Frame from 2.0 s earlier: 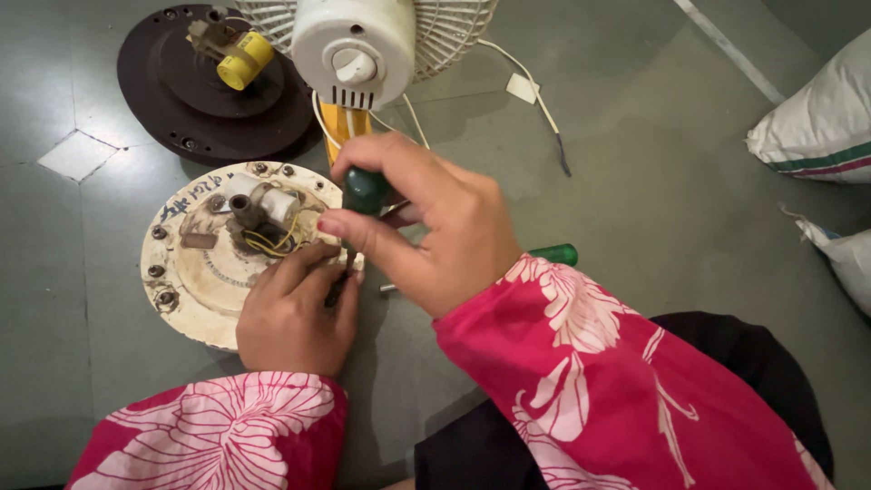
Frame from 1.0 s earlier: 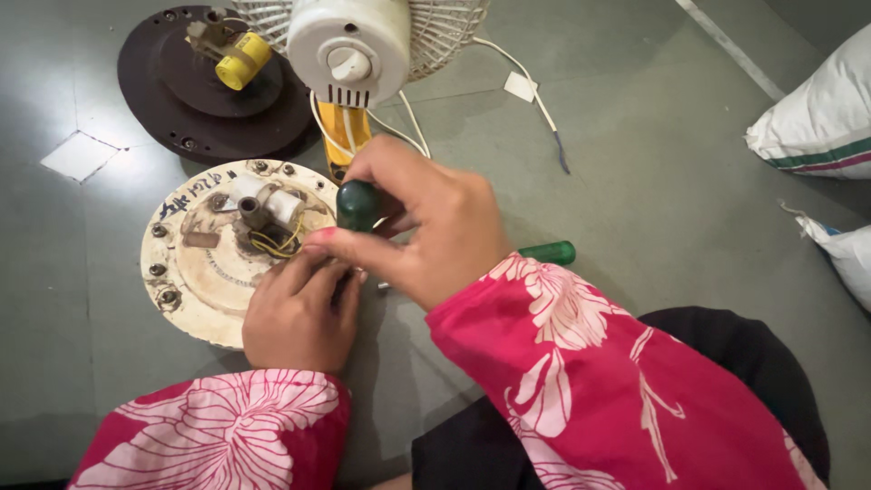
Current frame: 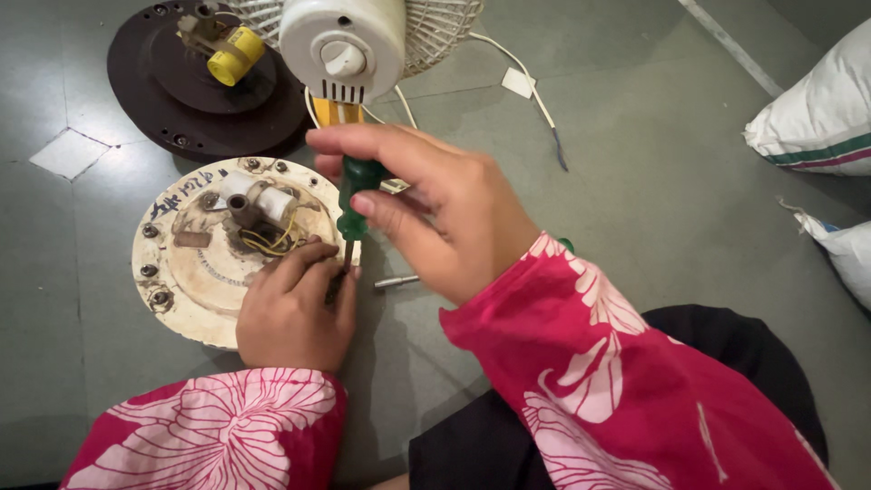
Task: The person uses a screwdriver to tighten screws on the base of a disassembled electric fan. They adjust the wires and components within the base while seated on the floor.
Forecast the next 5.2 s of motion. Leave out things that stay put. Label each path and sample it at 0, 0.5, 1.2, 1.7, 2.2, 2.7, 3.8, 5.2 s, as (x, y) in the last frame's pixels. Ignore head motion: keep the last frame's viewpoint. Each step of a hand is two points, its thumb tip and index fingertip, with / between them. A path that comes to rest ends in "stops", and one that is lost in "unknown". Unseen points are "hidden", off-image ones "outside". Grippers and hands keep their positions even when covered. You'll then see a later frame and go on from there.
green-handled flat screwdriver: (354, 218) (354, 216) (370, 215) (360, 210) (354, 225) (355, 219) (362, 218) (369, 208)
right hand: (365, 200)/(327, 140) (351, 208)/(335, 150) (341, 191)/(394, 160) (309, 212)/(341, 131) (383, 220)/(324, 170) (359, 211)/(329, 147) (377, 204)/(333, 171) (345, 196)/(334, 175)

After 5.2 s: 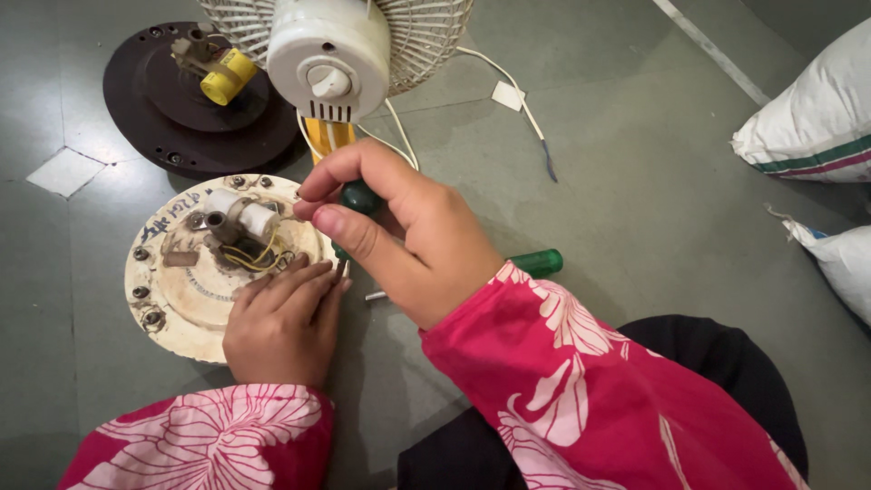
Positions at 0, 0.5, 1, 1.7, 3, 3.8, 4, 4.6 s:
right hand: (325, 216)/(315, 195) (317, 222)/(311, 201) (333, 256)/(332, 214) (314, 244)/(338, 196) (319, 230)/(349, 200) (315, 221)/(355, 193) (321, 214)/(364, 198) (337, 234)/(321, 161)

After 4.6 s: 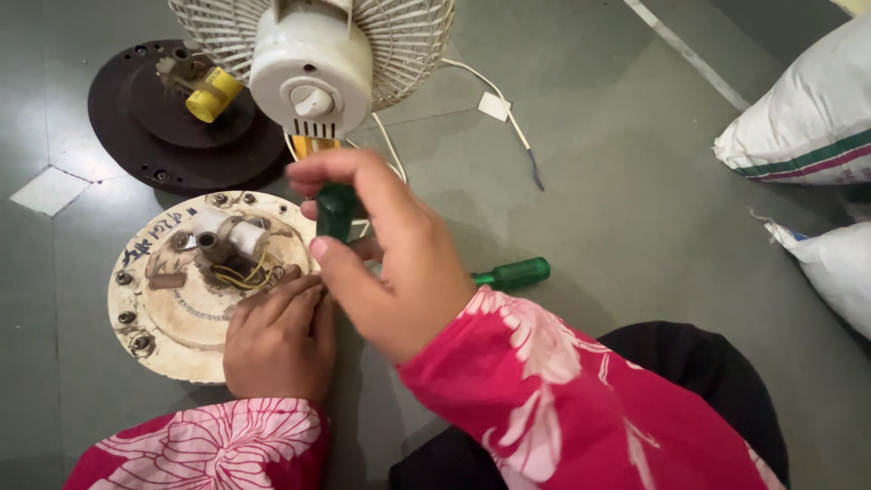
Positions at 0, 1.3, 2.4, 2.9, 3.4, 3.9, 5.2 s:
green-handled flat screwdriver: (332, 233) (348, 245) (322, 251) (328, 256) (319, 244) (336, 249) (312, 260)
right hand: (327, 248)/(310, 177) (323, 220)/(381, 208) (304, 242)/(313, 199) (327, 254)/(308, 211) (300, 248)/(313, 200) (308, 232)/(350, 201) (307, 250)/(304, 209)

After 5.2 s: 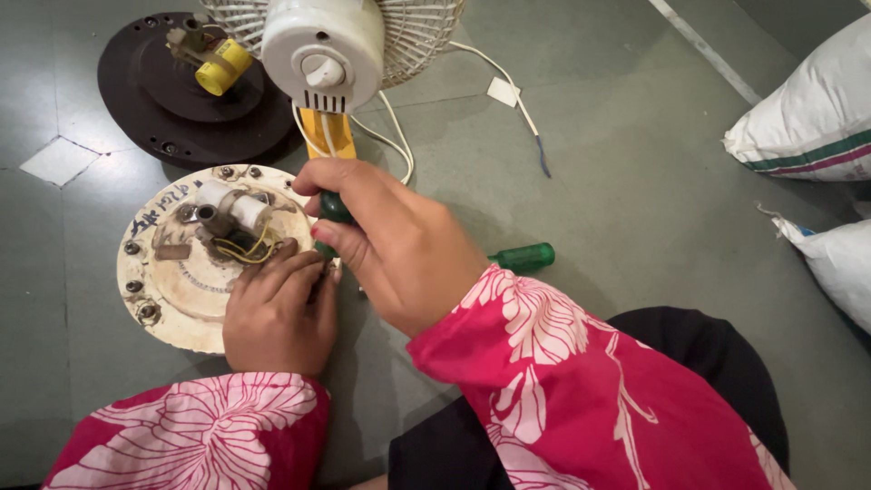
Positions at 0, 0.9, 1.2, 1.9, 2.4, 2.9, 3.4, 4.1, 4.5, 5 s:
green-handled flat screwdriver: (328, 234) (334, 233) (334, 232) (361, 226) (354, 217) stops
right hand: (323, 223)/(322, 182) (330, 227)/(326, 189) (325, 233)/(319, 194) (331, 208)/(388, 198) (351, 198)/(347, 150) (353, 197)/(362, 151) (356, 185)/(381, 158) (352, 192)/(370, 155) (352, 188)/(364, 141) (355, 187)/(367, 137)

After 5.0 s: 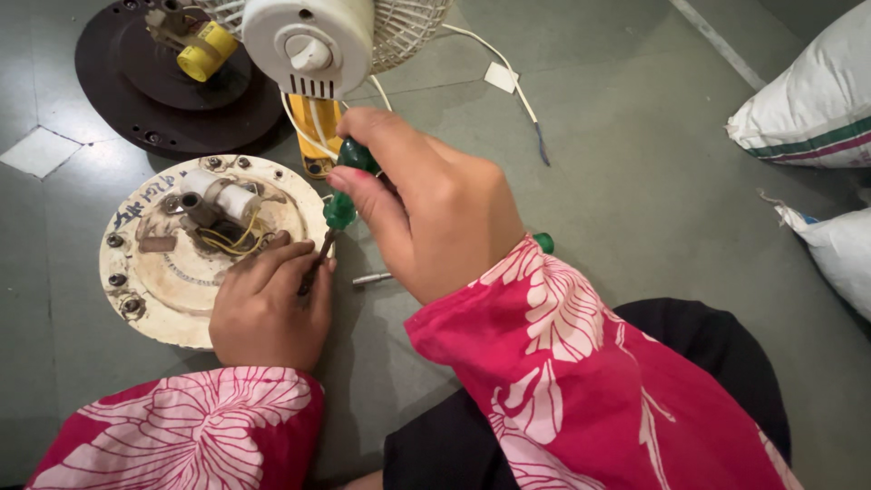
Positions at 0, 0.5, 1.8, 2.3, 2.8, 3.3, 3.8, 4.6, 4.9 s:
green-handled flat screwdriver: (342, 207) (338, 214) (365, 247) (385, 249) (393, 250) (385, 251) (392, 246) (389, 226) (368, 209)
cream round fan motor housing: (216, 252) (215, 251) (223, 250) (222, 250) (219, 252) (220, 250) (225, 251) (215, 252) (241, 246)
left hand: (322, 260)/(314, 256) (326, 260)/(316, 258) (326, 267)/(322, 260) (326, 267)/(321, 258) (322, 264)/(314, 260) (321, 263)/(318, 256) (322, 265)/(316, 260) (314, 262)/(313, 259) (298, 263)/(289, 250)
right hand: (341, 176)/(352, 122) (331, 190)/(345, 135) (379, 255)/(355, 237) (390, 261)/(378, 236) (402, 257)/(394, 237) (400, 257)/(389, 240) (409, 248)/(404, 232) (403, 225)/(402, 208) (391, 225)/(392, 194)

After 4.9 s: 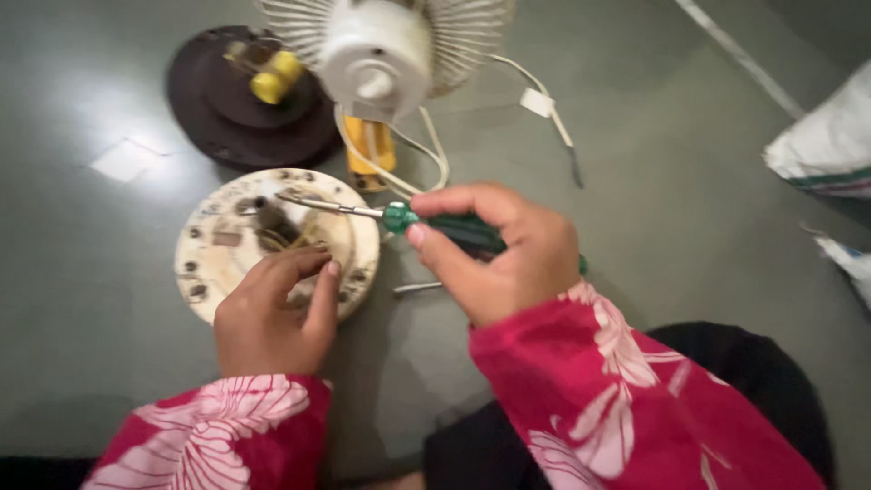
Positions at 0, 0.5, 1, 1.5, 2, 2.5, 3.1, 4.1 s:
green-handled flat screwdriver: (397, 218) (336, 277) (308, 206) (281, 198) (284, 207) (339, 202) (425, 251) (377, 271)
small dark metal screw: hidden (117, 235) (117, 235) (252, 228) (228, 235) (254, 216) (358, 280) hidden
left hand: (328, 267)/(319, 256) (286, 257)/(288, 224) (194, 279)/(158, 236) (241, 253)/(233, 225) (231, 248)/(207, 222) (240, 228)/(242, 209) (277, 273)/(289, 249) (314, 327)/(302, 325)
right hand: (419, 233)/(421, 204) (331, 322)/(326, 295) (270, 227)/(269, 218) (263, 227)/(266, 219) (235, 225)/(234, 218) (260, 218)/(261, 197) (372, 273)/(371, 270) (346, 295)/(349, 295)

